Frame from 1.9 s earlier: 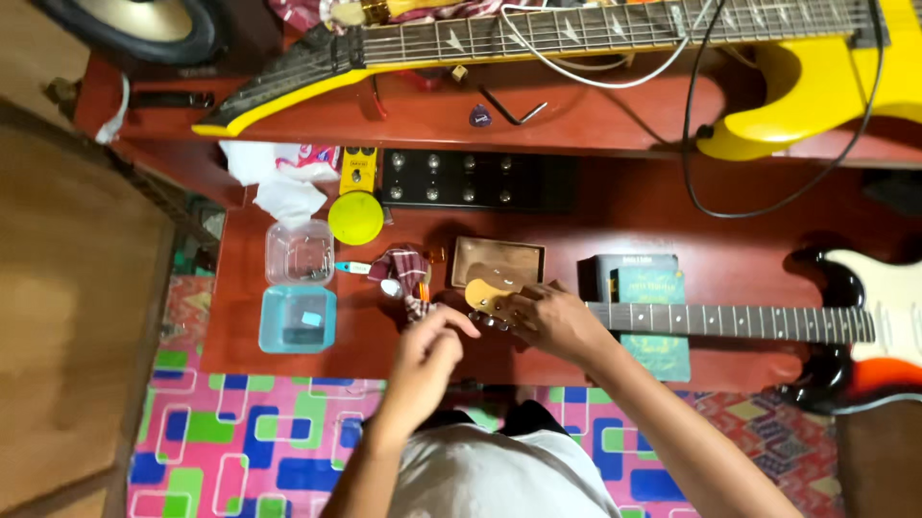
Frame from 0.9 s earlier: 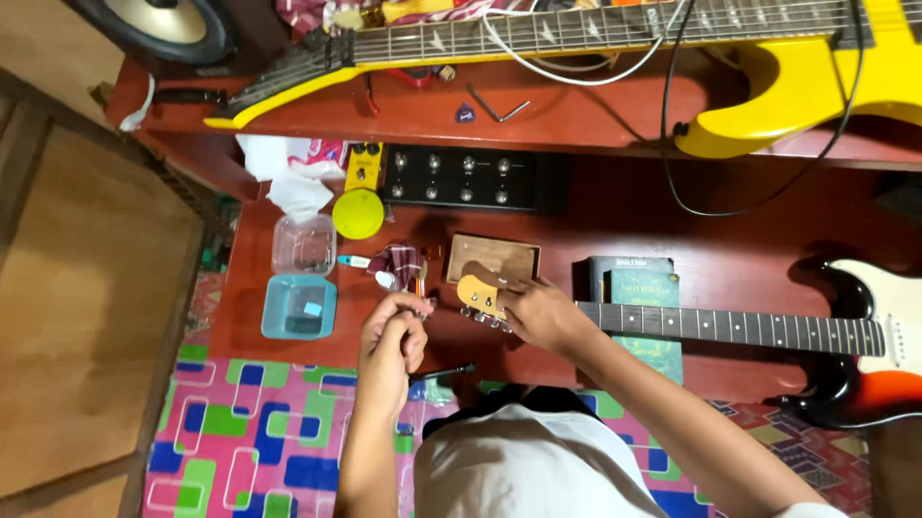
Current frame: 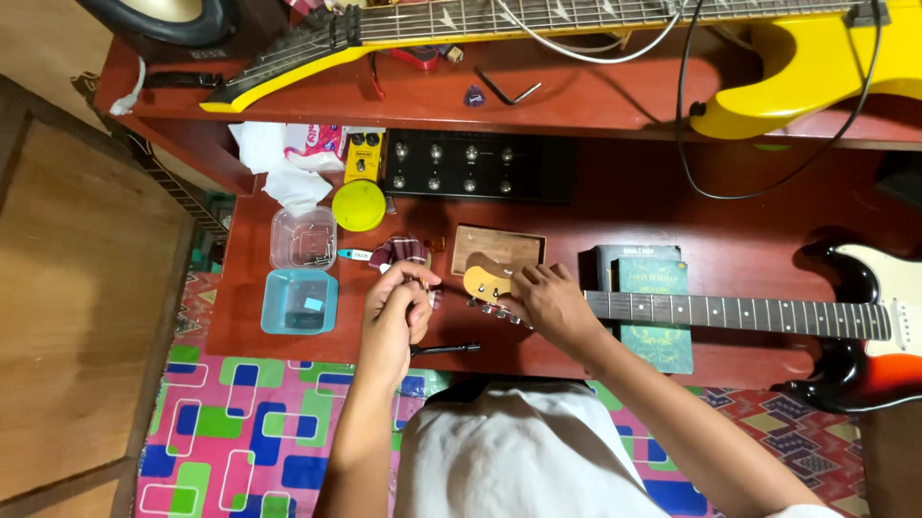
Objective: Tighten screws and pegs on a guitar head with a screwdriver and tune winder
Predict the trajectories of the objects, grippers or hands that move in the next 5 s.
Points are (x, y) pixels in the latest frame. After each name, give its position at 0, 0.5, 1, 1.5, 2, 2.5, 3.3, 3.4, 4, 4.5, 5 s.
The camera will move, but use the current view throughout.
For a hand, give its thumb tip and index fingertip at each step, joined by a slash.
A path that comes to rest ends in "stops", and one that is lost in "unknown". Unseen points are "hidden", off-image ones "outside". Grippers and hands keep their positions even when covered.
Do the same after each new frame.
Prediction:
black Y-shaped socket wrench with yellow band: (421, 351) (412, 344) (416, 320) (430, 291) (474, 272) (508, 275) (505, 280) (510, 277) (514, 287) (515, 284) (541, 252)
left hand: (416, 286)/(434, 278) (408, 282)/(425, 276) (368, 265)/(384, 257) (369, 239)/(387, 229) (400, 226)/(423, 218) (448, 231)/(455, 245) (516, 305)/(506, 282) (508, 297)/(506, 286) (505, 280)/(508, 285) (547, 205)/(535, 228) (551, 246)/(551, 219)
right hand: (505, 301)/(521, 295) (500, 310)/(510, 299) (514, 308)/(518, 301) (505, 317)/(508, 288) (507, 333)/(508, 296) (505, 291)/(512, 293) (513, 305)/(514, 304) (524, 304)/(523, 307) (537, 247)/(528, 240) (522, 321)/(511, 296) (519, 258)/(525, 252)

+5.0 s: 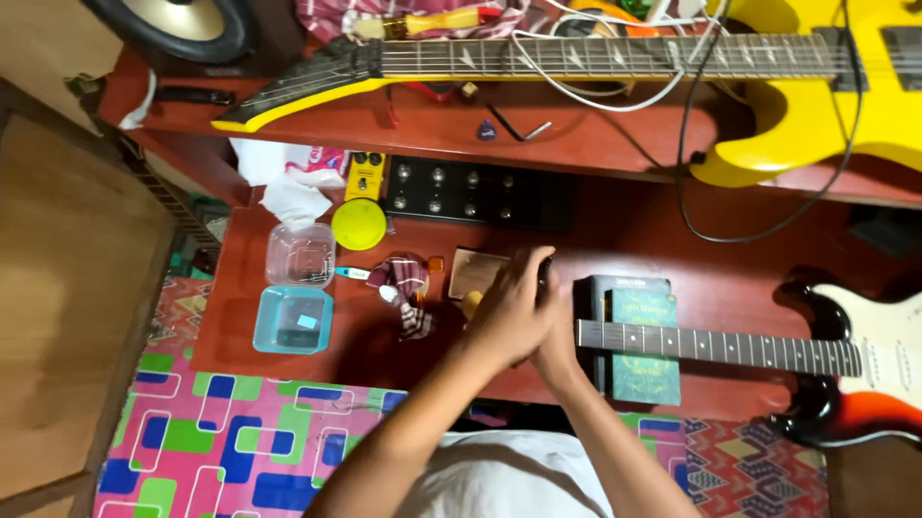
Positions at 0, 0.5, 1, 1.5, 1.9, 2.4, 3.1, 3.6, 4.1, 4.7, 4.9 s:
black Y-shaped socket wrench with yellow band: (543, 281) (514, 313) (546, 328) (527, 336) (517, 302) (398, 372) (210, 337) (200, 339) (235, 323) (464, 322) (472, 311)
left hand: (556, 277)/(556, 251) (504, 302)/(504, 311) (592, 262)/(588, 274) (564, 270)/(558, 256) (539, 346)/(497, 296) (424, 406)/(412, 370) (213, 347)/(218, 371) (205, 346)/(190, 375) (254, 335)/(282, 316) (486, 343)/(488, 341) (499, 324)/(498, 316)
right hand: (520, 285)/(525, 279) (517, 268)/(527, 272) (529, 366)/(546, 333) (514, 316)/(515, 316) (500, 311)/(523, 341) (388, 387)/(391, 384) (311, 326)/(327, 312) (309, 326)/(328, 318) (246, 338)/(243, 317) (499, 353)/(498, 340) (501, 328)/(499, 320)

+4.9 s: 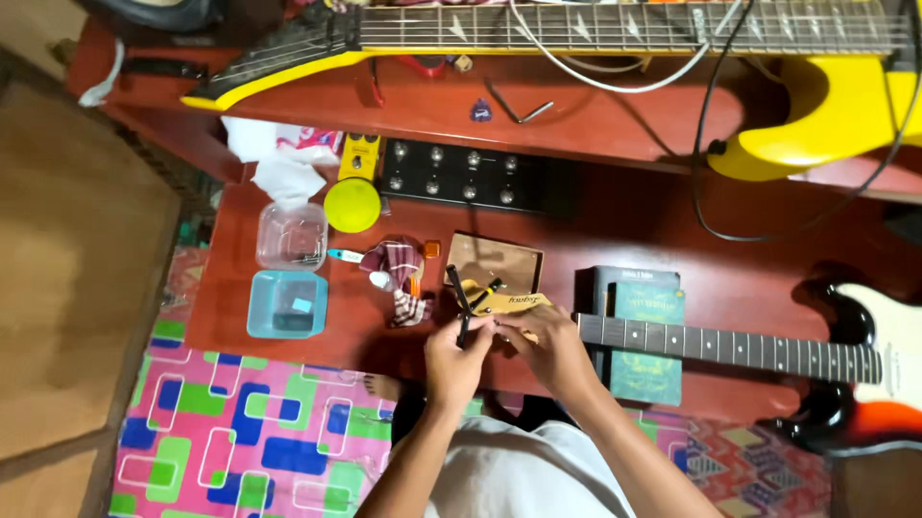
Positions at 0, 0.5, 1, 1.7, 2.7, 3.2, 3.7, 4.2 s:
black Y-shaped socket wrench with yellow band: (468, 311) (463, 302) (465, 302) (460, 320) (440, 339) (440, 344) (439, 344) (451, 317)
left hand: (496, 326)/(496, 317) (488, 312)/(485, 305) (487, 315)/(485, 304) (472, 335)/(483, 321) (453, 356)/(465, 340) (455, 361)/(467, 344) (453, 359)/(465, 343) (461, 332)/(477, 320)
right hand: (498, 331)/(496, 323) (494, 319)/(492, 311) (498, 320)/(495, 315) (492, 322)/(496, 310) (505, 317)/(494, 312) (492, 321)/(508, 318) (494, 317)/(503, 310) (484, 320)/(492, 302)

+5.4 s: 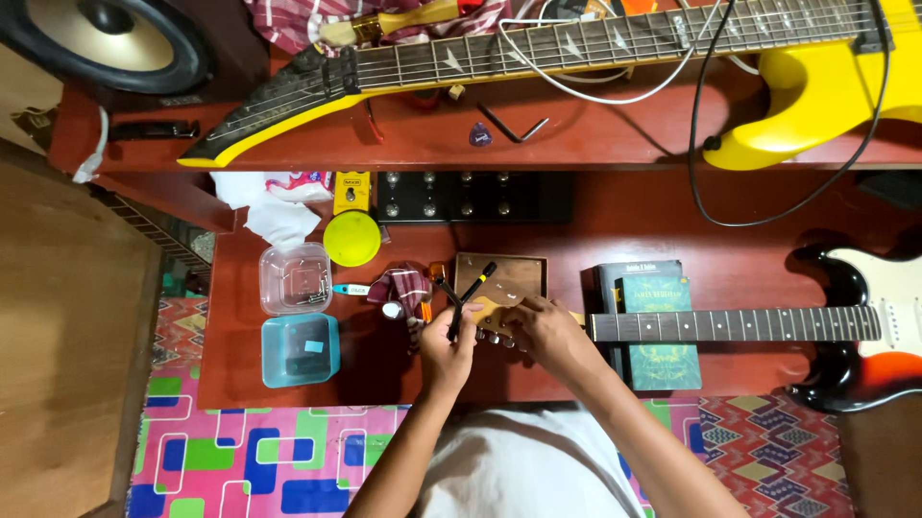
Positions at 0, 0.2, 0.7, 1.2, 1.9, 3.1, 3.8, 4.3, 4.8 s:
black Y-shaped socket wrench with yellow band: (460, 304) (461, 304) (463, 305) (467, 304) (463, 310) (453, 320) (465, 329) (491, 321) (478, 317)
left hand: (471, 313)/(485, 307) (472, 312)/(486, 308) (473, 315)/(488, 311) (477, 315)/(492, 309) (472, 323)/(489, 314) (464, 337)/(479, 330) (464, 350)/(480, 341) (487, 335)/(483, 343) (478, 335)/(477, 336)

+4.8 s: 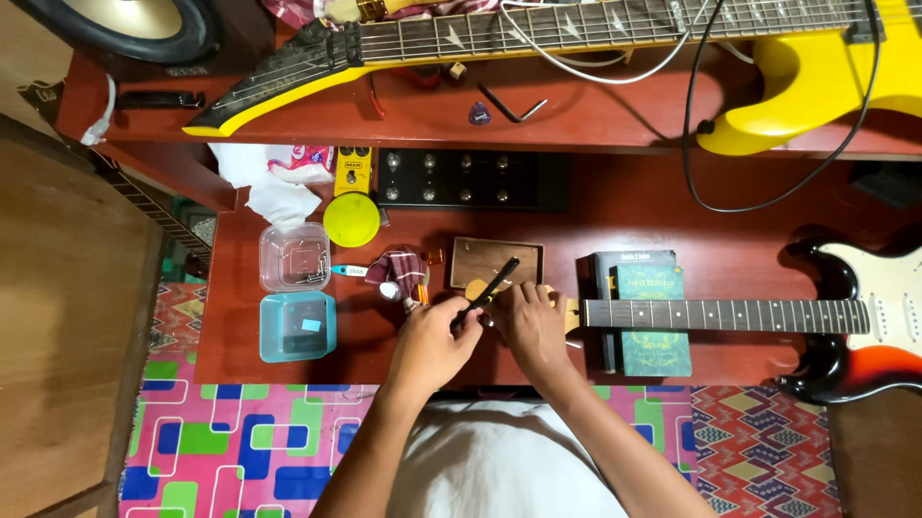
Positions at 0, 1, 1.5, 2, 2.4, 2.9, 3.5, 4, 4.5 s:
black Y-shaped socket wrench with yellow band: (477, 301) (502, 293) (521, 296) (527, 303) (527, 272) (516, 298) (499, 321) (501, 296) (519, 333)
left hand: (477, 318)/(475, 320) (491, 305)/(483, 319) (500, 286)/(492, 311) (562, 215)/(554, 242) (526, 297)/(507, 269) (495, 238)/(499, 244) (562, 223)/(564, 211) (473, 289)/(490, 302) (595, 249)/(601, 262)
right hand: (494, 320)/(509, 304) (506, 324)/(507, 315) (566, 238)/(533, 221) (507, 324)/(515, 295) (507, 276)/(516, 265) (535, 295)/(544, 306) (495, 293)/(497, 283) (505, 254)/(515, 255) (502, 371)/(518, 329)

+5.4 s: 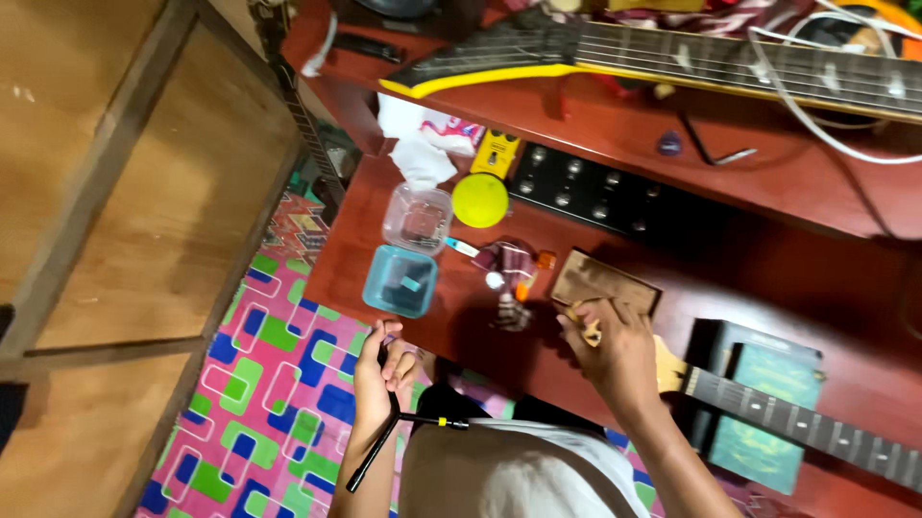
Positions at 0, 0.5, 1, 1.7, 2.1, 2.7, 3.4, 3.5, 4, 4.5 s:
black Y-shaped socket wrench with yellow band: (396, 416) (321, 344) (320, 330) (433, 378) (499, 396) (528, 394) (521, 400) (522, 403) (537, 412) (536, 415)
left hand: (380, 323)/(400, 329) (352, 262)/(366, 278) (372, 260)/(379, 279) (519, 347)/(527, 347) (575, 337)/(570, 327) (571, 319)/(572, 312) (574, 328)/(585, 319) (574, 326)/(584, 316) (587, 338)/(590, 320) (594, 334)/(586, 314)
right hand: (565, 321)/(581, 315) (421, 279)/(427, 274) (414, 266)/(428, 262) (528, 358)/(536, 346) (576, 349)/(578, 339) (578, 334)/(577, 326) (580, 331)/(590, 321) (578, 337)/(587, 323) (597, 333)/(592, 322) (609, 336)/(603, 323)

